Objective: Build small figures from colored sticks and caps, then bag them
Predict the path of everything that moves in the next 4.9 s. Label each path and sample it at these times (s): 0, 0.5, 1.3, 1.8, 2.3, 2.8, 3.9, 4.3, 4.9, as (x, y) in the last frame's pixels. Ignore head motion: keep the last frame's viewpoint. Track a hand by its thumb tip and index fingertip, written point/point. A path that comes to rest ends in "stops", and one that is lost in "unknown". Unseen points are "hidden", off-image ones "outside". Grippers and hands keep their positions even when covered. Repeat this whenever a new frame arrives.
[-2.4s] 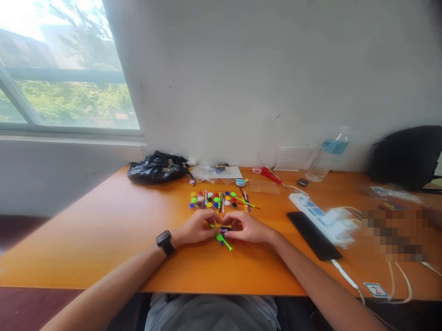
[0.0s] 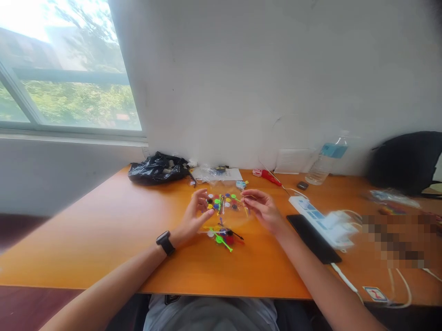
clear plastic bag: (224, 202) (215, 197) (221, 200) (220, 200) (221, 200) (223, 202) (219, 200) (217, 199) (220, 195)
left hand: (212, 209)/(211, 193) (213, 203)/(212, 210) (213, 203)/(212, 205) (214, 204)/(213, 204) (214, 205)/(213, 203) (214, 205)/(212, 204) (218, 210)/(216, 211) (219, 213)/(219, 207) (226, 212)/(227, 177)
right hand: (245, 200)/(245, 194) (231, 217)/(228, 208) (237, 204)/(239, 194) (237, 205)/(238, 195) (235, 205)/(244, 196) (235, 205)/(242, 211) (236, 206)/(231, 203) (242, 210)/(227, 197) (229, 177)/(213, 189)

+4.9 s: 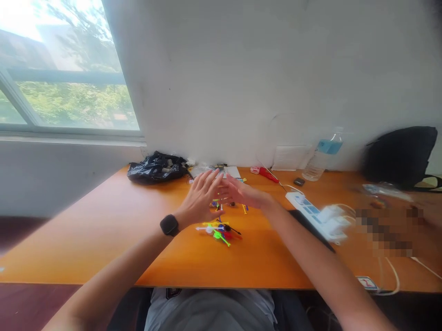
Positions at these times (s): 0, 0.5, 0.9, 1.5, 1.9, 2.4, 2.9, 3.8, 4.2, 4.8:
clear plastic bag: (215, 191) (211, 193) (213, 193) (207, 191) (205, 188) (210, 194) (212, 197) (211, 199) (212, 202) (209, 199)
yellow stick-and-cap figure: (214, 224) (214, 224) (214, 224) (214, 224) (213, 216) (225, 191) (217, 188) (209, 202) stops
left hand: (223, 208)/(223, 175) (214, 199)/(210, 175) (216, 199)/(208, 177) (211, 195)/(202, 176) (207, 191)/(197, 174) (212, 197)/(203, 177) (216, 202)/(209, 180) (217, 203)/(210, 182) (218, 204)/(213, 183) (215, 200)/(207, 180)
right hand: (224, 174)/(209, 186) (206, 184)/(203, 194) (226, 195)/(225, 198) (226, 227)/(225, 224) (223, 217)/(222, 215) (235, 191)/(234, 194) (224, 182)/(224, 186) (219, 194)/(219, 201) (215, 196)/(217, 204) (216, 191)/(219, 198)

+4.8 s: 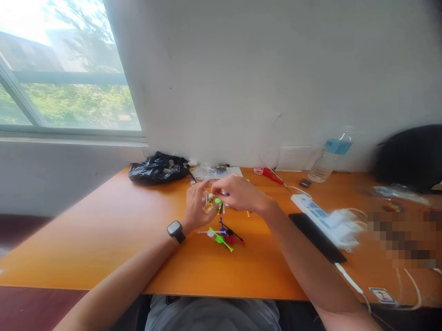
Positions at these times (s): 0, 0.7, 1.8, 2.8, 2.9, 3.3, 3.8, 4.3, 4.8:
clear plastic bag: (211, 201) (209, 197) (213, 189) (213, 191) stops
white stick-and-cap figure: (211, 234) (211, 234) (210, 233) (202, 211) (206, 192) (221, 168) (223, 175) (225, 176) (222, 183)
left hand: (218, 202)/(209, 182) (219, 202)/(204, 177) (219, 209)/(220, 207) unknown
right hand: (219, 193)/(221, 201) (221, 192)/(219, 197) (211, 230)/(213, 230) (197, 209)/(197, 212) (204, 187)/(203, 189) (218, 173)/(218, 169) (223, 177)/(218, 177) (228, 175)/(225, 180) (229, 183)/(230, 191)

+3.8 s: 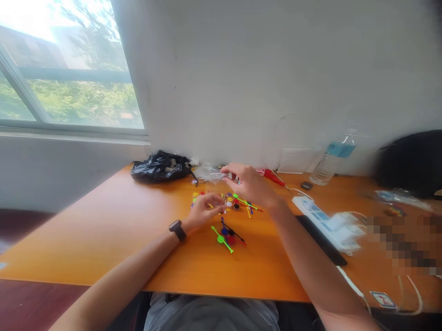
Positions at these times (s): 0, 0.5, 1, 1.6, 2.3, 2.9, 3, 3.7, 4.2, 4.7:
white stick-and-cap figure: (227, 176) (228, 176) (225, 183) (225, 190) (226, 196) (220, 195) (220, 189) (223, 200) (221, 195) (226, 197)
left hand: (226, 206)/(224, 206) (225, 207)/(223, 207) (225, 210)/(223, 208) (226, 210)/(225, 208) (228, 207)/(225, 202) (230, 210)/(226, 201) (229, 209)/(225, 202) (226, 205)/(221, 189) (227, 205)/(222, 191) (224, 202)/(217, 186)
right hand: (226, 177)/(221, 177) (231, 176)/(227, 181) (232, 184)/(233, 191) (229, 191)/(229, 192) (232, 185)/(231, 191) (232, 174)/(227, 178) (234, 172)/(228, 175) (234, 175)/(229, 179) stops

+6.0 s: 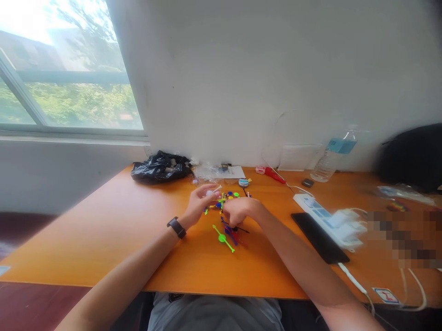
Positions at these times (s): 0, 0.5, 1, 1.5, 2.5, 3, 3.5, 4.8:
clear plastic bag: (211, 191) (210, 191) (210, 191) (213, 196) (218, 193) (218, 194) (220, 196) (216, 190)
white stick-and-cap figure: (211, 193) (212, 196) (211, 196) (216, 201) (219, 204) (220, 207) (221, 209) hidden
black stick-and-cap figure: (234, 228) (236, 225) (235, 217) (224, 199) (228, 173) (230, 182) (230, 187) (217, 196)
left hand: (220, 193)/(217, 186) (223, 200)/(219, 195) (224, 199)/(220, 194) (227, 207)/(224, 202) (231, 211)/(227, 203) (231, 215)/(229, 206) (232, 215)/(231, 208) (226, 199)/(225, 198)
right hand: (236, 227)/(237, 224) (235, 228)/(236, 224) (238, 220)/(237, 217) (227, 199)/(226, 199) (231, 176)/(228, 178) (235, 186)/(234, 189) (237, 191)/(235, 195) (223, 184)/(224, 186)

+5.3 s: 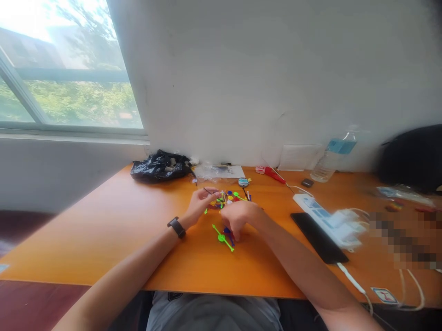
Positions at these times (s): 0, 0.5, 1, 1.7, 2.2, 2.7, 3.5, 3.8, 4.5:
clear plastic bag: (211, 191) (211, 191) (211, 191) (216, 191) (217, 192) (216, 191) (218, 193) (218, 194) (220, 196)
black stick-and-cap figure: (211, 191) (211, 192) (211, 193) (216, 198) (217, 199) (216, 200) (217, 201) (217, 202) hidden
red stick-and-cap figure: (235, 235) (235, 234) (234, 209) (224, 167) (230, 170) (230, 180) (228, 193) (227, 197) (221, 194)
left hand: (221, 193)/(219, 192) (221, 194)/(219, 191) (222, 195)/(220, 195) (228, 205)/(227, 200) (227, 204)/(227, 203) (227, 204)/(226, 201) (231, 211)/(228, 204) (231, 210)/(227, 206) (226, 203)/(224, 191)
right hand: (240, 240)/(238, 231) (239, 235)/(237, 230) (237, 215)/(235, 214) (223, 168)/(225, 168) (230, 171)/(233, 173) (229, 181)/(233, 186) (226, 186)/(234, 199) (220, 186)/(230, 203) (233, 185)/(233, 188)

